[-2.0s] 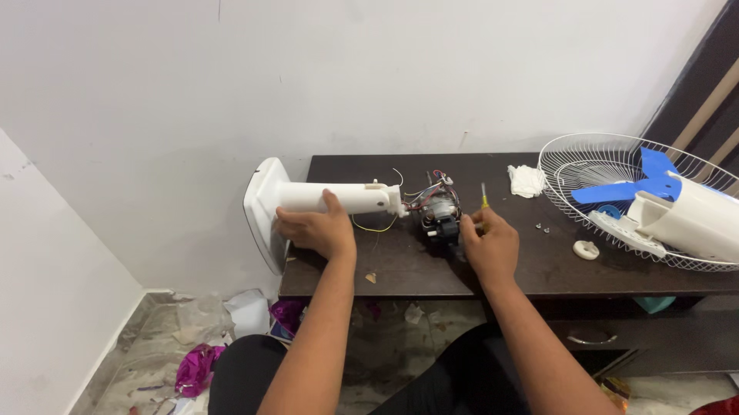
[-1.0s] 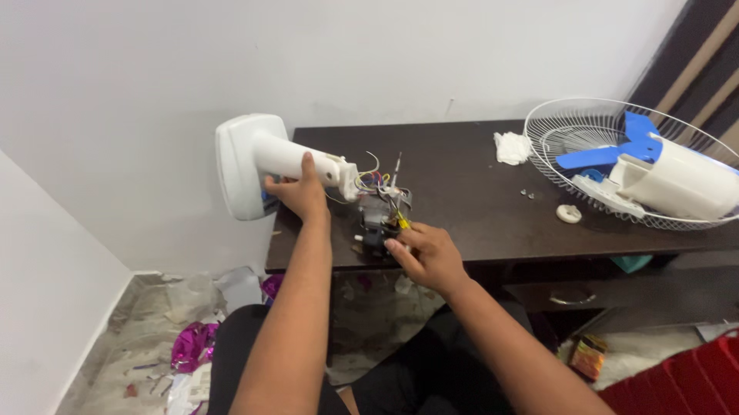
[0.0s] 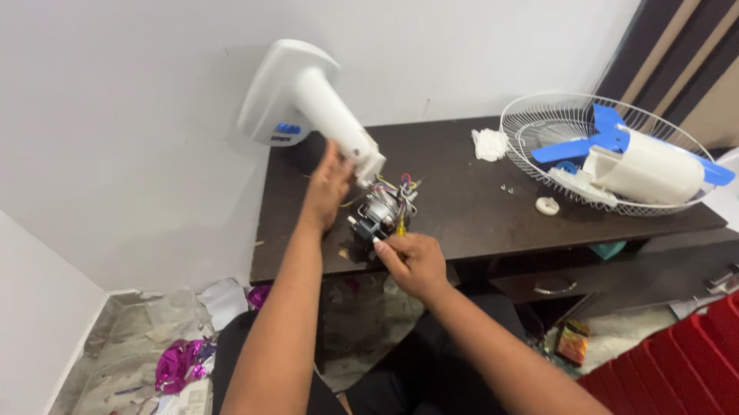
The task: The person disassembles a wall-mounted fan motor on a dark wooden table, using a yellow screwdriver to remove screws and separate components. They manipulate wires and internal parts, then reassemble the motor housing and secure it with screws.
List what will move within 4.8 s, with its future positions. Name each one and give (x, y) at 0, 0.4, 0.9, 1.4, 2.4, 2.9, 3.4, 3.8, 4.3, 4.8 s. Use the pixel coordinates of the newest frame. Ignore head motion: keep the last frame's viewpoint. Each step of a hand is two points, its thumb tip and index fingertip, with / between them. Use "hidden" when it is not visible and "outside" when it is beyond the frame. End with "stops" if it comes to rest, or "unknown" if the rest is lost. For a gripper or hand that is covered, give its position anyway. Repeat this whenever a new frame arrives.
white fan stand with attached motor: (346, 135) (358, 132) (357, 139) (355, 140) (353, 142) (363, 144) (363, 155) stops
yellow screwdriver: (401, 229) (400, 229) (400, 231) (407, 230) (433, 223) (405, 251) (404, 262) (405, 255) (405, 267) (407, 267)
left hand: (351, 165)/(335, 139) (372, 183)/(356, 155) (372, 195)/(360, 169) (367, 195)/(355, 179) (371, 226)/(358, 203) (392, 258)/(364, 207) (394, 262)/(366, 212) (395, 263)/(361, 214) (398, 268)/(357, 217) (398, 268)/(357, 218)
right hand: (378, 246)/(385, 253) (373, 243)/(384, 254) (368, 254)/(383, 255) (402, 259)/(386, 247) (441, 228)/(433, 224) (410, 257)/(406, 256) (413, 258)/(403, 259) (415, 253)/(403, 258) (413, 266)/(409, 267) (417, 265)/(409, 268)

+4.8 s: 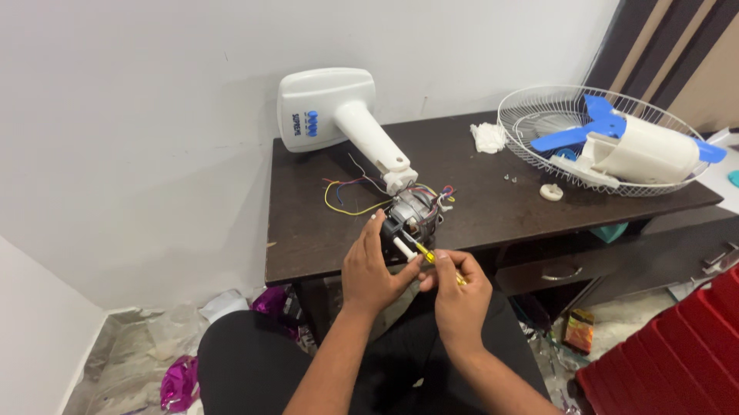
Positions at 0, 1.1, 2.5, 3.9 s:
yellow screwdriver: (431, 257) (431, 254) (440, 316) (427, 321)
left hand: (421, 259)/(377, 211) (421, 256)/(379, 212) (421, 310)/(432, 303) (407, 291)/(413, 285)
right hand: (441, 254)/(432, 258) (442, 253)/(433, 255) (451, 299)/(437, 318) (436, 306)/(425, 344)

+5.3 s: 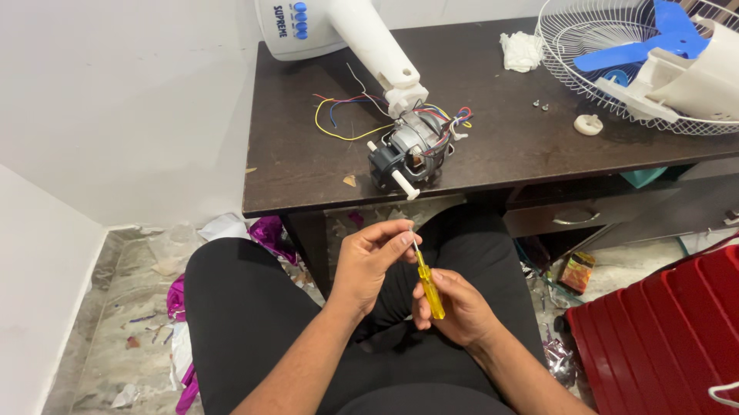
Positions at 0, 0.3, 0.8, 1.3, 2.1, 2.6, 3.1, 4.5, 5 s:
yellow screwdriver: (425, 278) (423, 280) (422, 280) (424, 280) (424, 279) (423, 278) (425, 279) (443, 200) (441, 201)
left hand: (408, 237)/(412, 225) (407, 238)/(410, 225) (407, 238)/(409, 228) (408, 239)/(409, 229) (405, 237)/(409, 229) (405, 238)/(409, 232) (414, 247)/(411, 231) (428, 207)/(391, 123) (425, 205)/(391, 131)
right hand: (438, 272)/(420, 293) (435, 276)/(417, 290) (432, 278)/(418, 289) (431, 278)/(420, 287) (433, 276)/(418, 289) (434, 273)/(417, 287) (436, 276)/(425, 283) (451, 197)/(444, 195) (449, 199)/(444, 193)

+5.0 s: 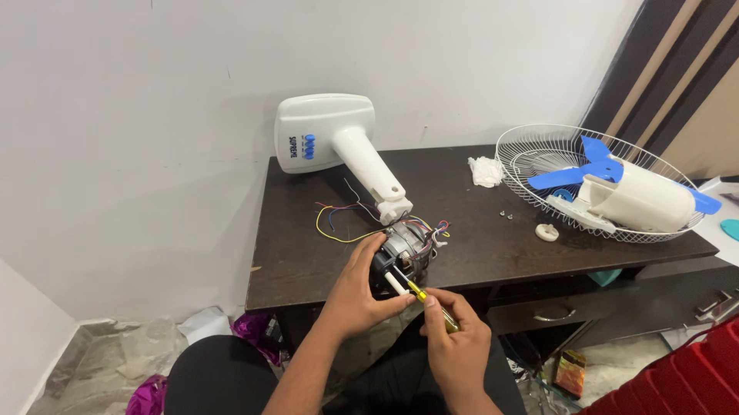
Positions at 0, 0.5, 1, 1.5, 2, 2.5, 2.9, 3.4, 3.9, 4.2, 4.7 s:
yellow screwdriver: (424, 299) (425, 296) (424, 297) (425, 296) (421, 287) (423, 279) (419, 278) (422, 279) (427, 281) (427, 284) (425, 290)
left hand: (410, 302)/(379, 235) (409, 301)/(380, 234) (409, 303)/(380, 234) (410, 302)/(380, 234) (409, 293)/(377, 233) stops
right hand: (430, 297)/(426, 290) (431, 299)/(428, 292) (430, 300)/(427, 293) (431, 297)/(427, 290) (432, 288)/(420, 300) (420, 282)/(424, 271) (428, 278)/(425, 289) (433, 273)/(424, 270) (426, 278)/(430, 272) (422, 280)/(430, 276) (417, 288)/(418, 279)

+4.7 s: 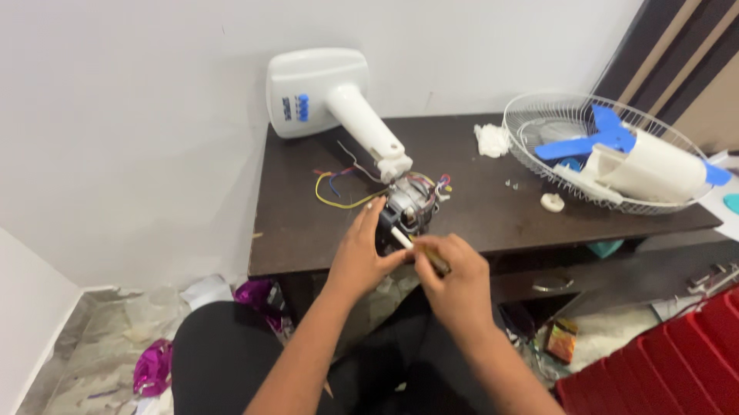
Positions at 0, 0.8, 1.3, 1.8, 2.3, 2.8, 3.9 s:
yellow screwdriver: (428, 252) (436, 174) (407, 165) (431, 155) (419, 212) (418, 210) (461, 213)
left hand: (412, 252)/(378, 196) (420, 250)/(375, 198) (392, 235)/(374, 200) stops
right hand: (421, 250)/(422, 241) (422, 181)/(421, 174) (400, 172)/(391, 158) (419, 164)/(413, 156) (402, 218)/(413, 221) (402, 219)/(414, 219) (458, 198)/(443, 200)

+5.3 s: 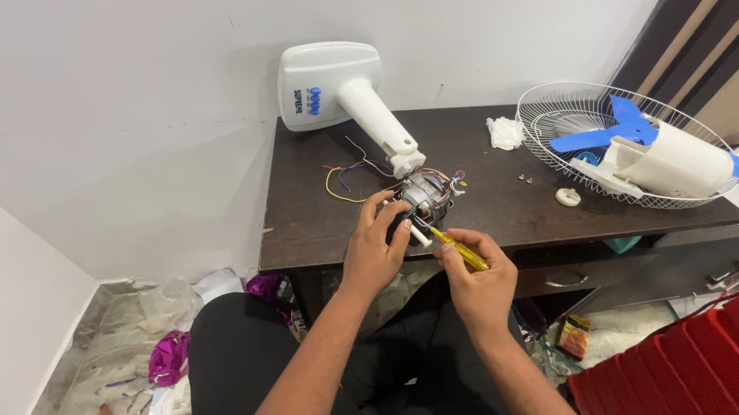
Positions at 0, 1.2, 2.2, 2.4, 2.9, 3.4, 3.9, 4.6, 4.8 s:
yellow screwdriver: (453, 244) (452, 246) (451, 196) (452, 196) (457, 195) (458, 199) (458, 201) (454, 192) (448, 200)
left hand: (407, 224)/(407, 208) (407, 225)/(406, 209) (404, 229)/(392, 193) (405, 229)/(394, 196) (404, 236)/(395, 194) stops
right hand: (448, 245)/(448, 233) (450, 242)/(449, 227) (414, 216)/(420, 212) (415, 218)/(422, 214) (418, 218)/(424, 217) (419, 211)/(422, 212) (419, 211)/(423, 213) (417, 216)/(422, 217) (416, 212)/(420, 207)

